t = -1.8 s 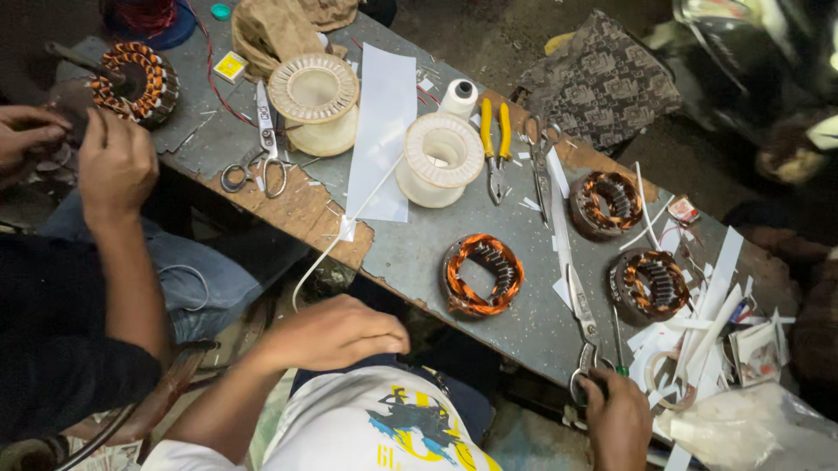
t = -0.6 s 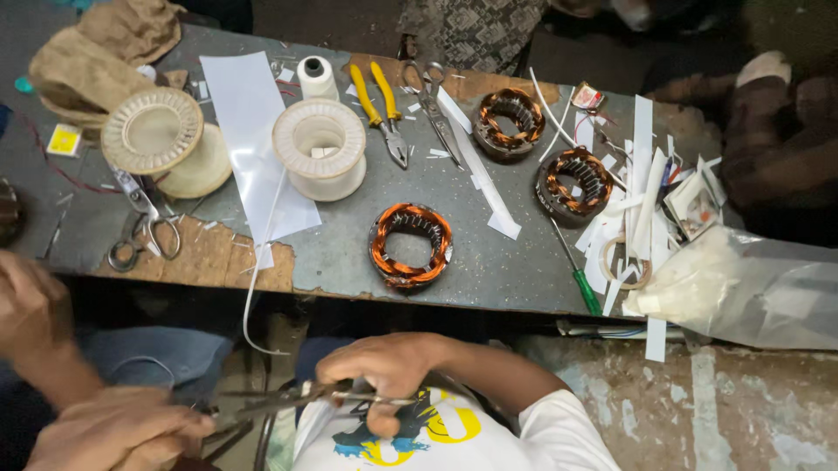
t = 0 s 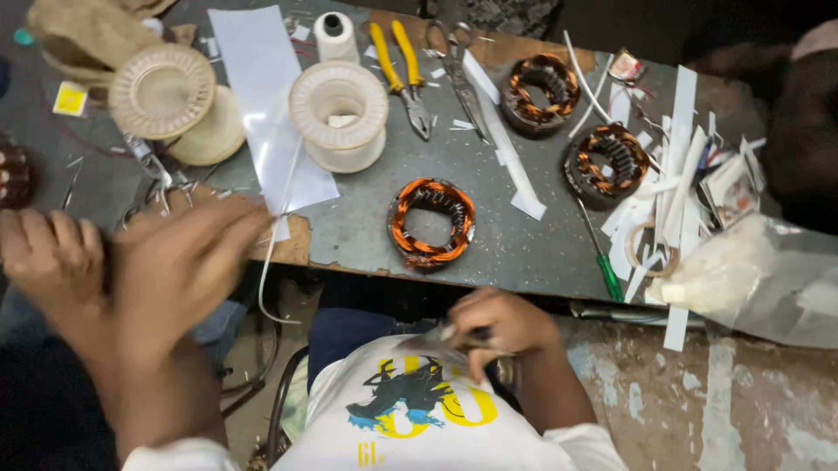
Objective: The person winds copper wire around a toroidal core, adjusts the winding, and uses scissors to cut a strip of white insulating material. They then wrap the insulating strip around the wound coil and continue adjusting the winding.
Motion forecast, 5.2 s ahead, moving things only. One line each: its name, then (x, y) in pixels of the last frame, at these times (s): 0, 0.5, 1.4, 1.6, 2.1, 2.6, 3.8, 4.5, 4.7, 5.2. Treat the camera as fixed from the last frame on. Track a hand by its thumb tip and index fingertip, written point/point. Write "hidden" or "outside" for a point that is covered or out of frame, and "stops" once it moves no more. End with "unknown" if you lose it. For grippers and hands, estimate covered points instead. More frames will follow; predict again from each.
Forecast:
large steel scissors: (443, 336) (550, 258) (524, 243) stops
ring core with bright copper winding: (431, 224) (431, 224) (409, 212) (416, 215) (415, 218) (418, 215) (419, 223) stops
left hand: (264, 234)/(264, 218) (398, 277)/(373, 180) (249, 261)/(259, 244) (130, 248)/(125, 240) (374, 255)/(376, 247) (390, 284)/(391, 274) (393, 263)/(391, 255) (398, 279)/(396, 261) (393, 267)/(395, 253) (391, 268)/(399, 257)
right hand: (481, 383)/(466, 347) (558, 300)/(567, 286) (394, 265)/(389, 255) (401, 263)/(398, 255) (408, 264)/(403, 258) (416, 267)/(407, 251) (416, 271)/(409, 260) (413, 270)/(407, 263) (408, 274)/(401, 265) (401, 271)/(398, 262)

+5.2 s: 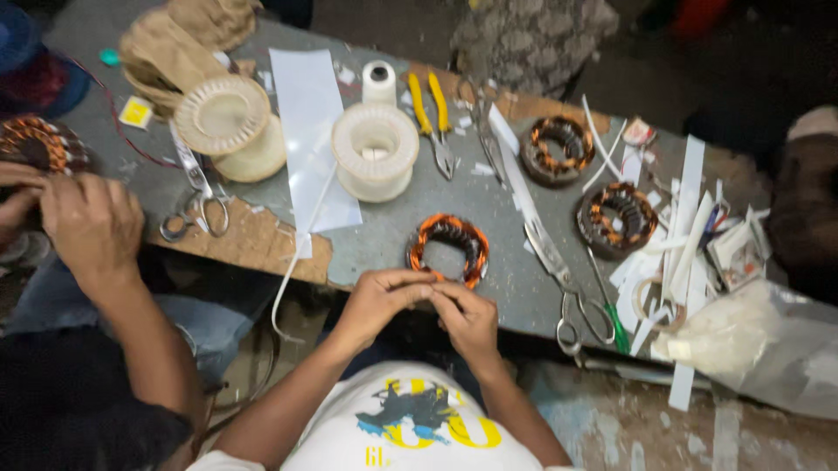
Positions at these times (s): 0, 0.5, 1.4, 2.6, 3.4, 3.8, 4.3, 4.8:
ring core with bright copper winding: (446, 253) (444, 261) (442, 272) (441, 273) (433, 275) stops
left hand: (423, 291)/(431, 281) (426, 302)/(433, 281) (432, 287)/(439, 277) (417, 301)/(425, 283) (421, 328)/(426, 309) (431, 328)/(430, 317) (442, 324)/(450, 313) (443, 324)/(446, 316)
right hand: (432, 295)/(430, 286) (436, 313)/(431, 295) (474, 306)/(474, 298) (454, 312)/(452, 303) (442, 336)/(441, 325) (445, 336)/(445, 324) (455, 327)/(457, 317) (462, 314)/(461, 307)

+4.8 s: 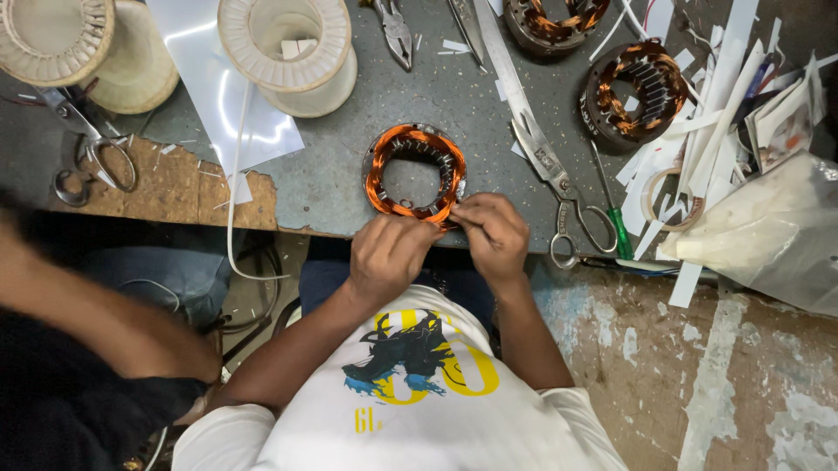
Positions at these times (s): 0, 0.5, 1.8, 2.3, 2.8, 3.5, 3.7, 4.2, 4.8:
ring core with bright copper winding: (414, 175) (411, 176) (429, 158) (446, 169) (434, 189) (425, 207) (425, 202) (425, 204) (428, 214)
left hand: (435, 234)/(437, 227) (429, 238)/(439, 224) (382, 176)/(377, 141) (389, 160)/(375, 167) (420, 241)/(414, 220) (420, 271)/(415, 252) (423, 269)/(418, 252) (445, 273)/(445, 230) (434, 262)/(424, 256)
right hand: (459, 213)/(458, 207) (449, 232)/(449, 213) (473, 190)/(486, 140) (519, 151)/(513, 151) (435, 237)/(436, 214) (446, 268)/(441, 243) (442, 261)/(439, 242) (460, 254)/(455, 220) (449, 264)/(456, 249)

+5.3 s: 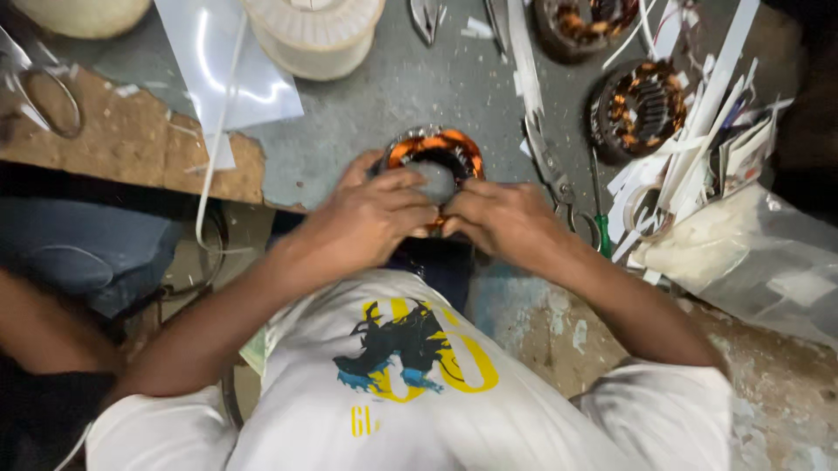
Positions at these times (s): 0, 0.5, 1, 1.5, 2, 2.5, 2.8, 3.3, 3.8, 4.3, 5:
ring core with bright copper winding: (433, 178) (432, 179) (428, 169) (422, 165) (422, 165) (423, 171) (414, 165) (428, 169) (419, 173) (432, 171) (422, 167)
left hand: (414, 235)/(424, 223) (410, 232)/(421, 208) (410, 185)/(393, 114) (407, 230)/(400, 203) (411, 230)/(402, 212) (401, 222)/(407, 212) (420, 237)/(424, 192) (432, 230)/(419, 213) (426, 223)/(421, 219) (414, 228)/(430, 212) (414, 212)/(360, 119)
right hand: (452, 233)/(450, 214) (465, 230)/(453, 214) (462, 244)/(470, 218) (425, 228)/(427, 199) (431, 225)/(429, 202) (433, 219)/(436, 206) (442, 218)/(448, 186) (442, 220)/(450, 212) (442, 219)/(444, 207) (462, 224)/(446, 207) (470, 230)/(467, 209)

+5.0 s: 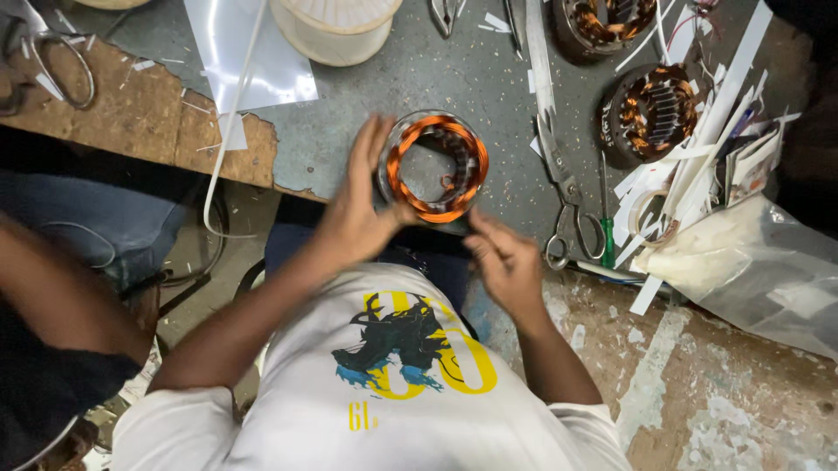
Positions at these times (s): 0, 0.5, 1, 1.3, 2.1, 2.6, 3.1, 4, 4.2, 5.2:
ring core with bright copper winding: (435, 167) (434, 159) (433, 163) (432, 164) (435, 172) (436, 164) (432, 172) (439, 175) (437, 178) (435, 185)
left hand: (425, 211)/(381, 114) (420, 220)/(417, 196) (419, 227)/(419, 204) (422, 225)/(419, 209) (439, 238)/(448, 203) (436, 216)/(421, 209) (433, 220)/(430, 213) (425, 244)/(431, 213) (431, 236)/(431, 220) (411, 246)/(433, 228)
right hand: (474, 233)/(473, 212) (436, 221)/(441, 183) (439, 224)/(440, 200) (437, 219)/(440, 202) (454, 223)/(460, 196) (443, 216)/(455, 206) (445, 223)/(443, 206) (460, 231)/(449, 208) (453, 228)/(448, 216) (453, 241)/(446, 225)

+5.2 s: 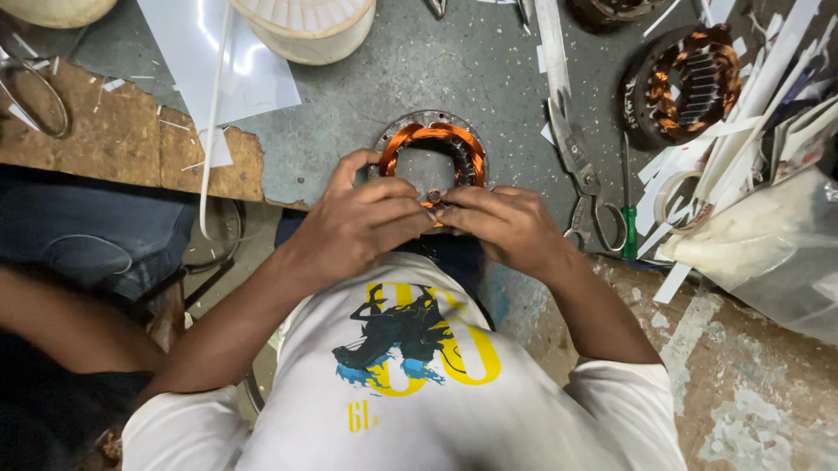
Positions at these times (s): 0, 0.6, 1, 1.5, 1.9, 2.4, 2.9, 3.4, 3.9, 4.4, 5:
ring core with bright copper winding: (431, 167) (421, 152) (426, 144) (418, 147) (423, 141) (423, 144) (421, 151) (421, 158) (430, 164) (438, 168) (434, 160)
left hand: (407, 238)/(430, 218) (415, 240)/(356, 139) (404, 224)/(411, 181) (404, 216)/(410, 187) (410, 215)/(403, 196) (408, 215)/(415, 191) (418, 235)/(421, 197) (425, 219)/(419, 204) (426, 234)/(430, 209) (421, 239)/(431, 222) (532, 223)/(578, 151)
right hand: (455, 227)/(445, 212) (474, 221)/(485, 171) (431, 225)/(440, 184) (428, 212)/(430, 189) (428, 209)/(431, 189) (425, 209)/(433, 191) (443, 214)/(445, 195) (450, 222)/(461, 212) (454, 223)/(455, 209) (456, 231)/(453, 216) (578, 244)/(569, 216)

